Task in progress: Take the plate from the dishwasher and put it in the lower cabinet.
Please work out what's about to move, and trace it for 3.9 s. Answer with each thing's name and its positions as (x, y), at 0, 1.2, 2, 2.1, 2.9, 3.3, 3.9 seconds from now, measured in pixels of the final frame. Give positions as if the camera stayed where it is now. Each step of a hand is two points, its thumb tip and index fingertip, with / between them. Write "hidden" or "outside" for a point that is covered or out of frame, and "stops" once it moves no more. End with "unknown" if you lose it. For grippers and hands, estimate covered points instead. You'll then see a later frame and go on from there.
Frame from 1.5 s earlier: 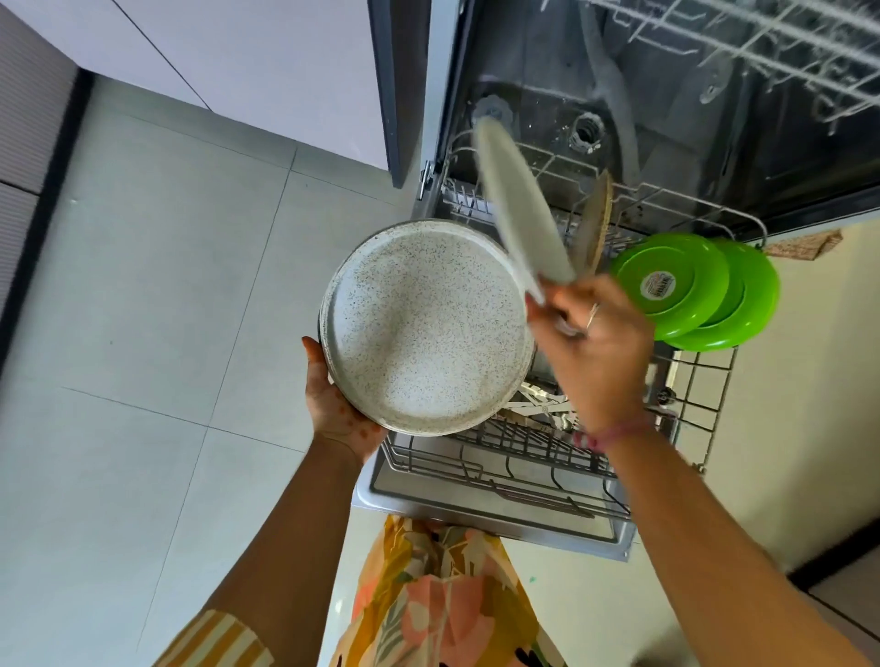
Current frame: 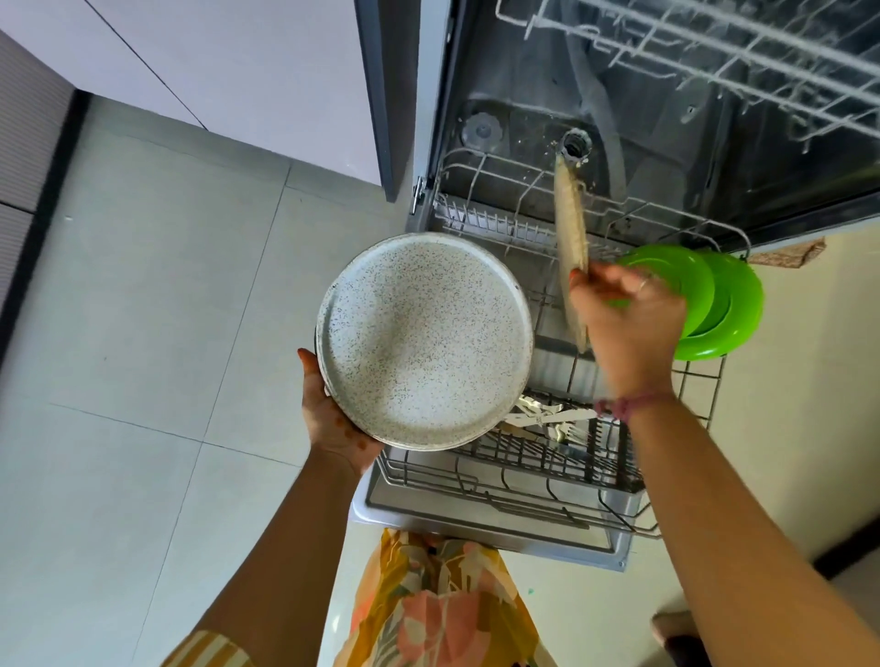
brown speckled plate: (572, 248) (479, 329) (507, 351) (511, 349) (552, 332) (563, 340) (555, 348)
green leaf-pattern plate: (664, 289) (664, 289) (689, 291) (711, 293) (560, 330) (555, 345) (549, 355)
left hand: (306, 350)/(370, 333) (362, 334)/(424, 318) (403, 345)/(459, 336) (405, 342)/(465, 333) (451, 323)/(502, 317) (464, 326)/(511, 321) (457, 332)/(504, 329)
right hand: (569, 281)/(575, 271) (651, 350)/(645, 341) (729, 305)/(727, 309) (743, 303)/(749, 309) (565, 416)/(551, 409) (760, 355)/(765, 349) (743, 329)/(735, 318)

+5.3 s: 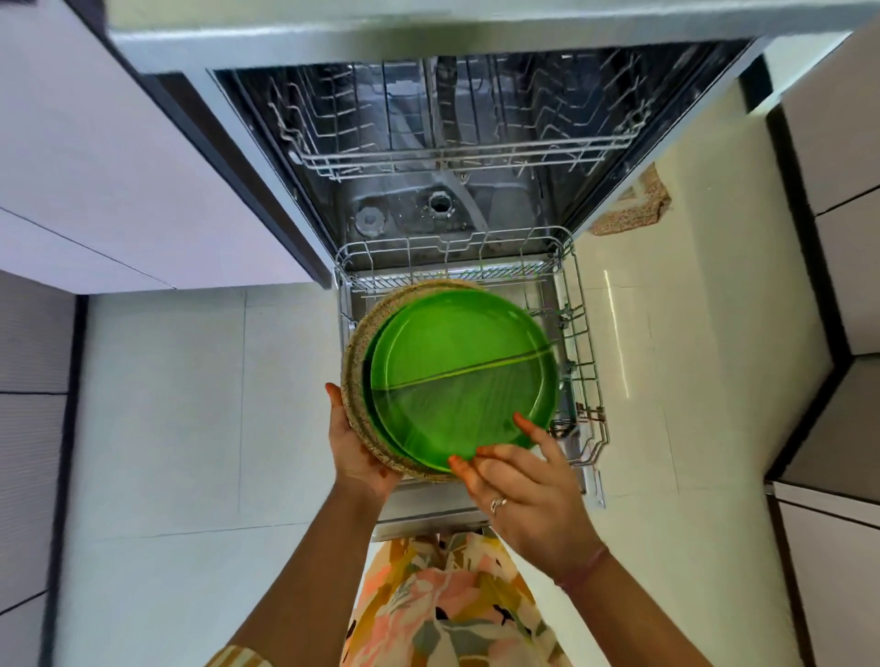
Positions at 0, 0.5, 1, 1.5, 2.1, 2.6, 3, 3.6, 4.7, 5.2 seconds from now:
brown speckled plate: (437, 381) (402, 424) (369, 530) (172, 651) outside outside outside outside outside outside
green leaf-pattern plate: (463, 378) (404, 443) (347, 642) outside outside outside outside outside outside outside
pale pink cabinet door: (124, 172) (124, 172) (124, 172) (124, 172) (124, 172) (124, 172) (124, 172) (113, 150) (172, 268) (238, 261)
left hand: (338, 384)/(398, 370) (275, 434)/(356, 416) (199, 559)/(301, 522) outside/(58, 665) outside outside outside outside outside outside
right hand: (464, 465)/(461, 461) (458, 512)/(462, 457) (503, 432)/(460, 449) (295, 528)/(284, 518) outside outside outside outside outside/(18, 390) (76, 423)/(143, 381)

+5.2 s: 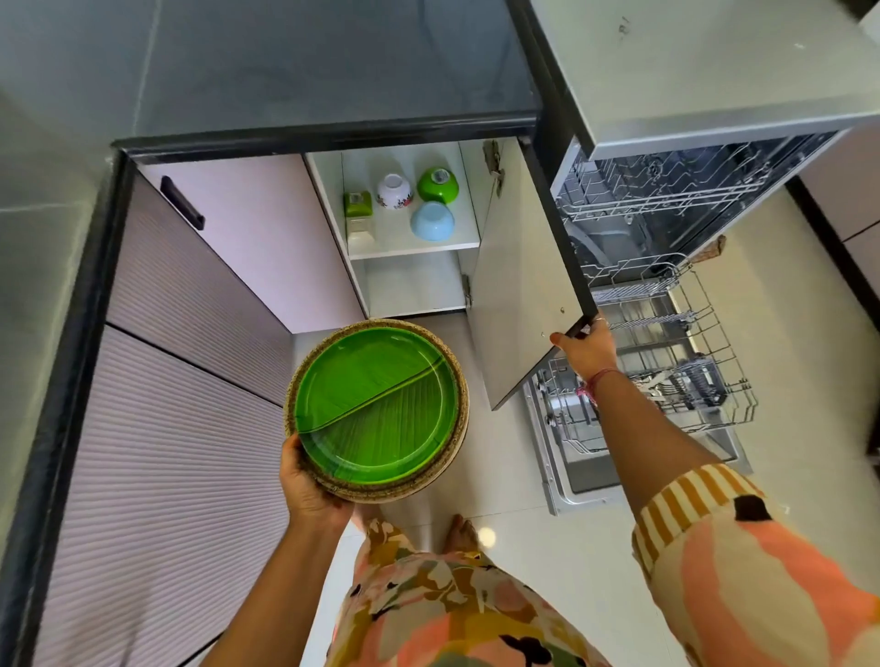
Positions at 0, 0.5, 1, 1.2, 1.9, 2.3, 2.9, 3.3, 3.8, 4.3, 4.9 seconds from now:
brown speckled plate: (377, 410) (386, 402) (376, 352) (379, 328) (409, 310) (403, 293) (401, 288) stops
green leaf-pattern plate: (377, 406) (386, 398) (378, 349) (381, 324) (410, 308) (403, 293) (399, 287) stops
pale pink cabinet door: (525, 272) (568, 306) stops
left hand: (305, 429)/(330, 412) (314, 419)/(341, 404) (316, 360)/(340, 352) (329, 329)/(351, 322) (381, 305)/(388, 309) (376, 300)/(379, 301) (369, 297)/(373, 296) (369, 295)/(371, 296) (387, 298)/(385, 304) (385, 325)/(390, 322) (419, 400)/(425, 396)
right hand: (550, 339)/(572, 318) (475, 358)/(464, 370) (431, 308)/(420, 325) (434, 298)/(422, 310) (441, 293)/(435, 298) (432, 276)/(427, 282) (437, 274)/(437, 279) (434, 274)/(442, 280) (428, 281)/(430, 289) (419, 315)/(413, 317) (470, 387)/(455, 386)

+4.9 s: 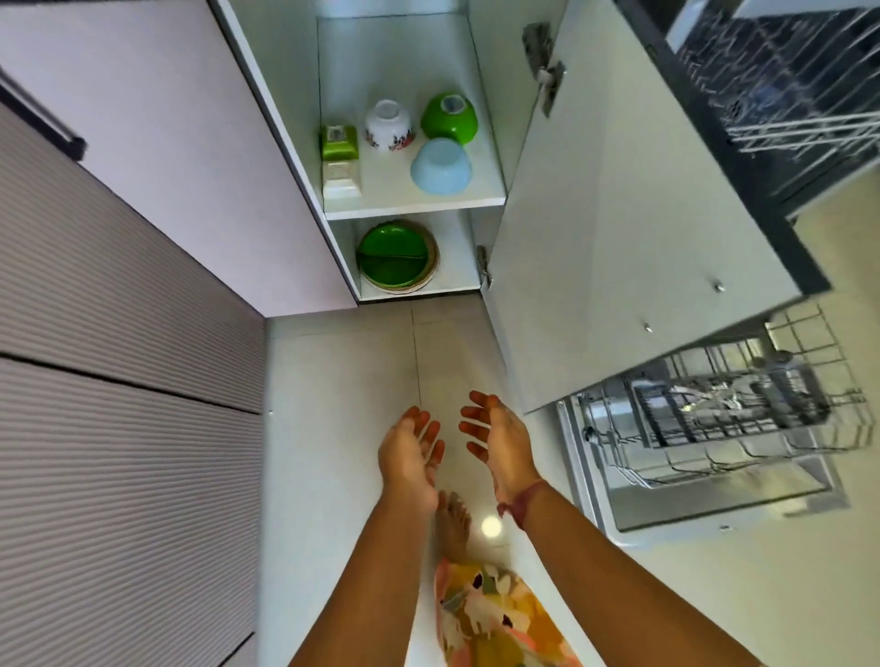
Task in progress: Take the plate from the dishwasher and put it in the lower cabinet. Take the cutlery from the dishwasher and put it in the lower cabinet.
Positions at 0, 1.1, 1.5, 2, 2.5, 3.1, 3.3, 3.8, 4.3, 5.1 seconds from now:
steel table knife: hidden hidden hidden hidden hidden hidden hidden hidden (611, 506) (376, 238)
left hand: (416, 425)/(426, 417) (751, 503)/(764, 503) (741, 429)/(717, 413) (705, 413)/(690, 383) (700, 407)/(694, 395) (727, 408)/(716, 395) (753, 425)/(730, 420) (730, 490)/(727, 504) (598, 609)/(604, 631) (385, 315)/(400, 337)
right hand: (494, 405)/(471, 402) (793, 460)/(776, 441) (767, 412)/(743, 387) (717, 406)/(701, 381) (725, 403)/(713, 393) (748, 413)/(739, 409) (756, 415)/(746, 407) (736, 474)/(705, 453) (600, 585)/(590, 596) (385, 298)/(368, 308)

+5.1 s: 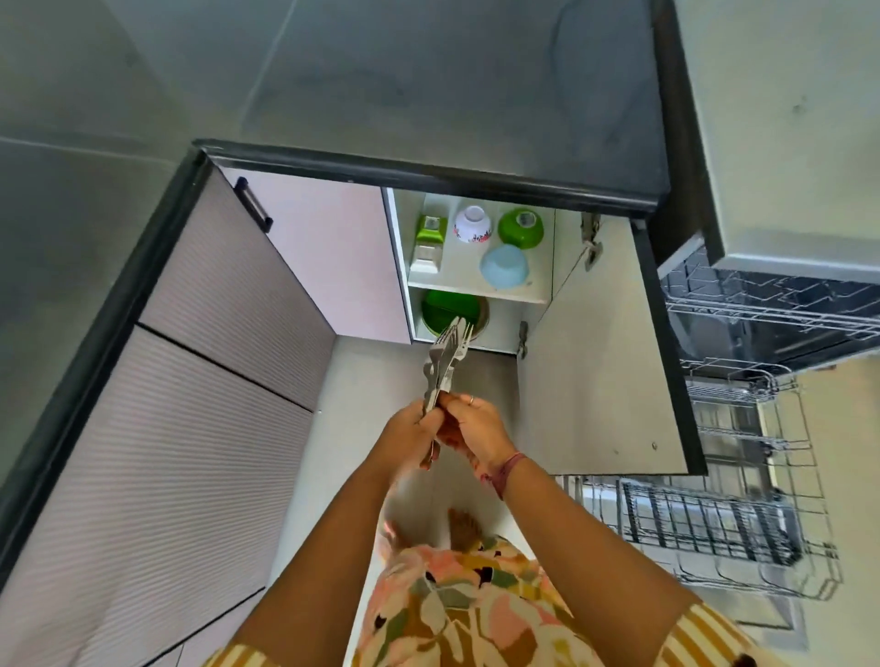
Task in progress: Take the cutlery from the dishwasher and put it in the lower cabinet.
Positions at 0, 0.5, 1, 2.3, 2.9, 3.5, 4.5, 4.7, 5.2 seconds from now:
steel fork: (457, 360) (430, 280) (465, 307) (473, 325) (455, 340) stops
steel table knife: (443, 360) (423, 281) (442, 300) (451, 325) (458, 331) (488, 334) (483, 330) (482, 331) (461, 340)
steel fork: hidden hidden (443, 322) (456, 314) (463, 313) (455, 311) stops
left hand: (436, 410)/(442, 427) (424, 349)/(423, 361) (443, 343)/(446, 352) (461, 321)/(463, 333) (464, 323)/(470, 331) (456, 321)/(461, 329) (451, 319)/(457, 326) (452, 319)/(460, 325) (459, 316)/(468, 315)
right hand: (439, 398)/(427, 402) (429, 344)/(417, 346) (475, 348)/(465, 348) (485, 333)/(496, 326) (465, 329)/(463, 330) (500, 332)/(497, 335) (493, 328)/(503, 329) (494, 327)/(503, 325) (456, 332)/(453, 331)

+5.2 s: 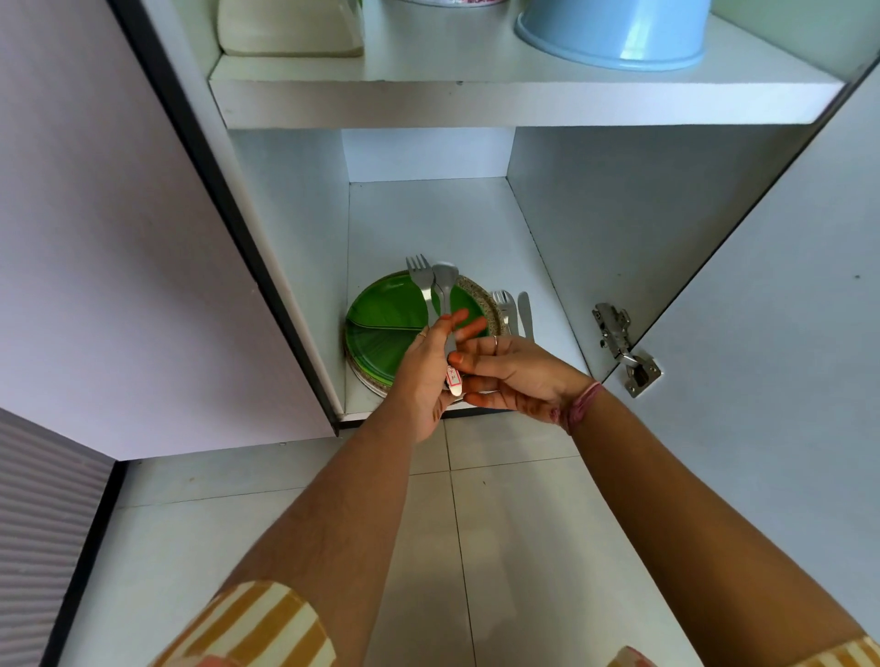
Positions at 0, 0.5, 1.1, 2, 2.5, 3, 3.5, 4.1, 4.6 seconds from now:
steel spoon: (445, 305) (479, 311) (549, 335) (539, 330) stops
steel spoon: hidden (470, 307) (458, 310) (474, 301) (506, 298) (558, 328) stops
steel fork: (430, 309) (449, 320) (425, 323) (439, 322) (445, 320) (436, 327) (433, 328) (461, 315) (537, 337)
left hand: (451, 314)/(473, 311) (474, 324)/(498, 330) (446, 328)/(457, 323) (463, 324)/(484, 313) (468, 324)/(486, 313) (459, 329)/(475, 322) (452, 329)/(470, 321) (480, 321)/(505, 317) (488, 344)/(497, 341)
right hand: (455, 357)/(447, 359) (486, 359)/(476, 359) (549, 364)/(545, 364) (471, 347)/(458, 362) (504, 346)/(496, 342) (565, 350)/(556, 360) (550, 355)/(575, 360) (478, 358)/(478, 372) (537, 351)/(538, 363)

